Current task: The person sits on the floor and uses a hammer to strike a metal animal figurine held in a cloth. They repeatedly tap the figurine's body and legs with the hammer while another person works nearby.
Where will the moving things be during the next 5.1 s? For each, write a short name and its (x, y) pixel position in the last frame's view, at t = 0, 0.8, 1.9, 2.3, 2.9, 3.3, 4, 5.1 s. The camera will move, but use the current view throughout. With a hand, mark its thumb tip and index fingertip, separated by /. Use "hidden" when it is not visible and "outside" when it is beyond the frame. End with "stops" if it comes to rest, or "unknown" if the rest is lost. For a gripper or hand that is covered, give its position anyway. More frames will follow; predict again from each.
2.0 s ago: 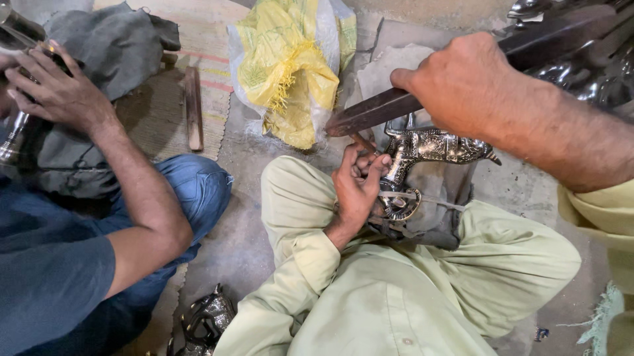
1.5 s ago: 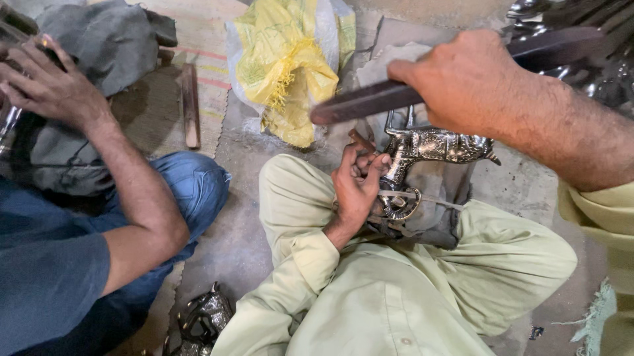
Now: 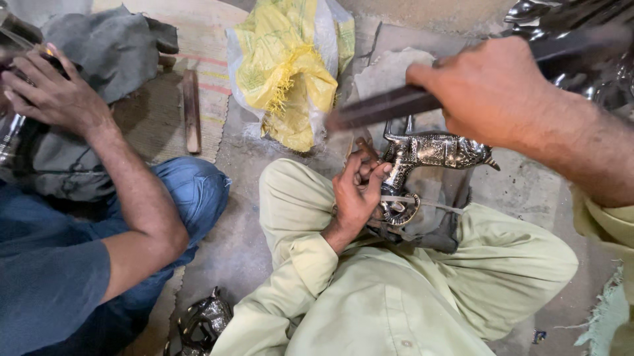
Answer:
dark wooden mallet stick: (475, 79) (495, 162) (520, 198) (520, 202) (515, 206) (518, 201) (528, 204) (517, 194)
small engraving chisel: (367, 152) (380, 135) (433, 165) (434, 166) (429, 163) (429, 167) (429, 165) (431, 161)
left hand: (386, 163)/(375, 152) (388, 155)/(385, 136) (414, 176)/(431, 160) (414, 177)/(434, 161) (414, 178)/(428, 157) (410, 180)/(424, 161) (414, 178)/(429, 157) (413, 173)/(432, 153)
right hand: (451, 106)/(423, 81) (467, 185)/(477, 167) (506, 202)/(521, 182) (509, 206)/(523, 186) (504, 219)/(515, 187) (507, 207)/(523, 188) (514, 203)/(525, 185) (511, 203)/(522, 183)

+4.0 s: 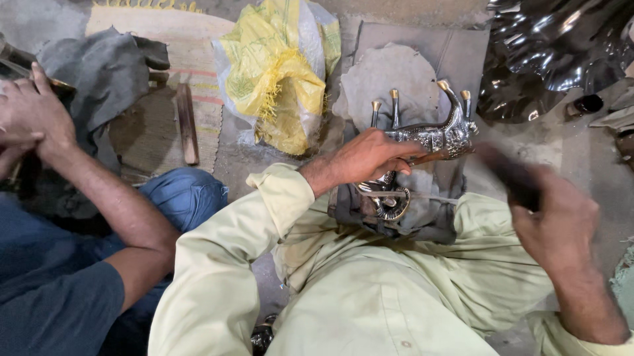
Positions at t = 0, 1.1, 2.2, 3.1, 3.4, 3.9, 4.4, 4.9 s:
dark wooden mallet stick: (527, 190) (515, 181) (529, 172) (526, 174) (522, 179) (513, 123) (497, 117) (519, 102)
small engraving chisel: (424, 158) (425, 154) (420, 151) (419, 154) (406, 144) (389, 148) (395, 146) (399, 144)
left hand: (410, 172)/(423, 150) (408, 168)/(426, 146) (404, 165)/(417, 142) (405, 166)/(422, 144) (399, 158)/(407, 133) (388, 159)/(386, 139) (390, 159)/(388, 138) (390, 159)/(393, 135)
right hand: (513, 190)/(523, 171) (511, 190)/(519, 169) (517, 181)/(531, 158) (525, 184)/(541, 164) (519, 193)/(520, 158) (488, 131)/(504, 105) (519, 136)/(508, 110) (515, 123)/(519, 98)

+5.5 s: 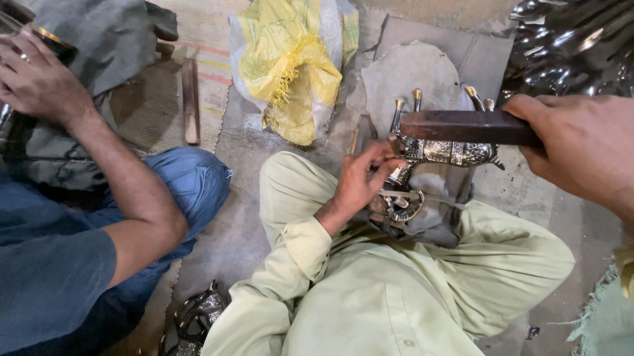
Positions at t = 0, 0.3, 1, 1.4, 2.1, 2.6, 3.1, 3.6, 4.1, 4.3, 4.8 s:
dark wooden mallet stick: (510, 129) (497, 123) (495, 115) (493, 118) (502, 123) (492, 136) (505, 127) (516, 169) (530, 176) (528, 165) (526, 167)
small engraving chisel: (395, 148) (393, 154) (393, 151) (392, 152) (392, 161) (393, 164) (395, 158) (385, 127) (420, 151) (420, 151) (416, 156)
left hand: (399, 162)/(395, 147) (400, 164)/(389, 157) (402, 164)/(392, 152) (401, 165)/(393, 153) (399, 172)/(394, 157) (396, 171)/(392, 163) (397, 170)/(394, 156) (389, 153)/(391, 131) (405, 165)/(416, 149) (401, 162)/(415, 150) (393, 164)/(418, 148)
right hand: (528, 146)/(516, 118) (503, 129)/(494, 103) (513, 130)/(507, 109) (510, 128)/(503, 100) (510, 130)/(503, 103) (514, 142)/(503, 121) (507, 129)/(503, 100) (492, 196)/(502, 171) (499, 175)/(526, 156) (533, 179)/(534, 154) (533, 183)/(535, 151)

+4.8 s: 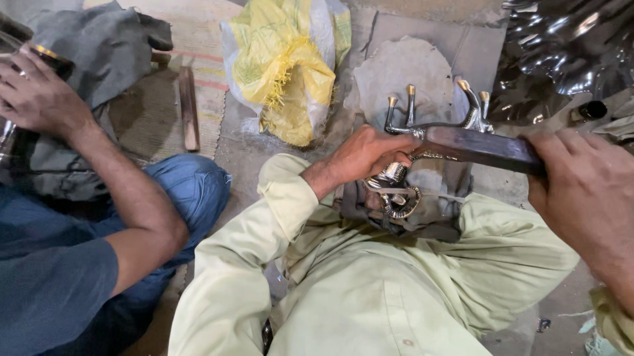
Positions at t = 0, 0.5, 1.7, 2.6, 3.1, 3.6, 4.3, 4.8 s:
dark wooden mallet stick: (525, 156) (536, 158) (520, 147) (548, 148) (524, 155) (555, 149) (531, 158) (528, 165)
left hand: (391, 161)/(416, 143) (398, 158)/(415, 143) (391, 157)/(412, 139) (402, 163)/(415, 144) (395, 162)/(413, 145) (394, 165)/(415, 147) (397, 163)/(415, 147) (401, 169)/(411, 152)
right hand: (533, 172)/(533, 140) (540, 169)/(547, 144) (535, 163)/(528, 132) (527, 156)/(544, 134) (524, 163)/(522, 133) (533, 157)/(539, 133) (542, 181)/(541, 153) (513, 181)/(527, 154)

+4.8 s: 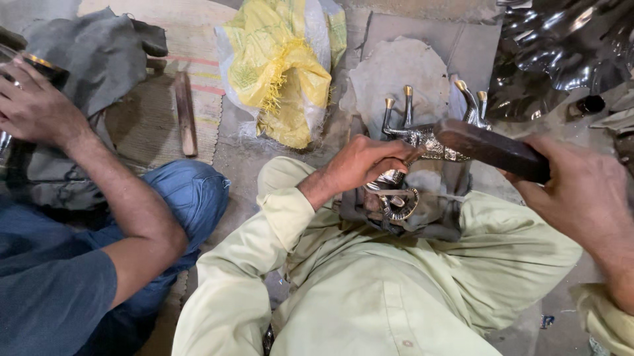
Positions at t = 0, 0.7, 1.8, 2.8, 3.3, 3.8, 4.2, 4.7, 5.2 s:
dark wooden mallet stick: (527, 162) (543, 147) (553, 152) (528, 156) (532, 164) (523, 161) (522, 164) (476, 210) (475, 222)
small engraving chisel: (412, 157) (413, 157) (411, 159) (412, 158) (416, 163) (416, 162) (413, 162) (421, 136) (443, 168)
left hand: (400, 169)/(410, 151) (393, 167)/(411, 147) (394, 171)/(410, 150) (398, 170)/(411, 149) (395, 174)/(413, 153) (390, 174)/(414, 154) (402, 174)/(412, 155) (409, 158)/(423, 134) (417, 174)/(438, 160)
right hand: (512, 178)/(525, 151) (521, 159)/(529, 137) (526, 155)/(535, 134) (531, 166)/(529, 143) (529, 166)/(530, 147) (533, 176)/(528, 150) (535, 182)/(533, 149) (451, 223)/(458, 213) (454, 225)/(475, 212)

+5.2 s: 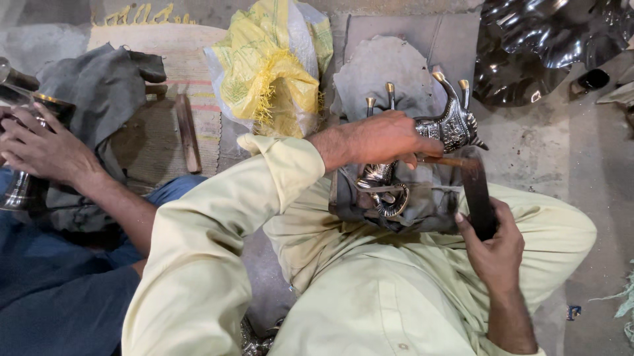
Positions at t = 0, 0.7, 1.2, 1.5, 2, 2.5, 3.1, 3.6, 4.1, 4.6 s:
dark wooden mallet stick: (481, 213) (506, 208) (524, 217) (508, 208) (507, 177) (464, 107) (462, 104) (471, 77) (479, 96) (449, 80)
small engraving chisel: (440, 160) (440, 159) (441, 161) (439, 160) (373, 149) (375, 159) (376, 162) (379, 144) (365, 149) (366, 152)
left hand: (414, 168)/(434, 153) (413, 166)/(434, 151) (414, 163)/(436, 152) (414, 165)/(432, 153) (390, 151)/(378, 142) (392, 151)/(379, 145) (393, 150)/(383, 141) (396, 148)/(382, 140) (381, 150)/(368, 143) (389, 145)/(375, 148)
right hand: (460, 217)/(480, 202) (488, 210)/(512, 199) (497, 211)/(519, 202) (496, 216)/(512, 193) (486, 189)/(498, 162) (490, 104)/(467, 85) (496, 98)/(467, 75) (479, 89)/(473, 66) (510, 87)/(481, 72) (457, 72)/(448, 65)

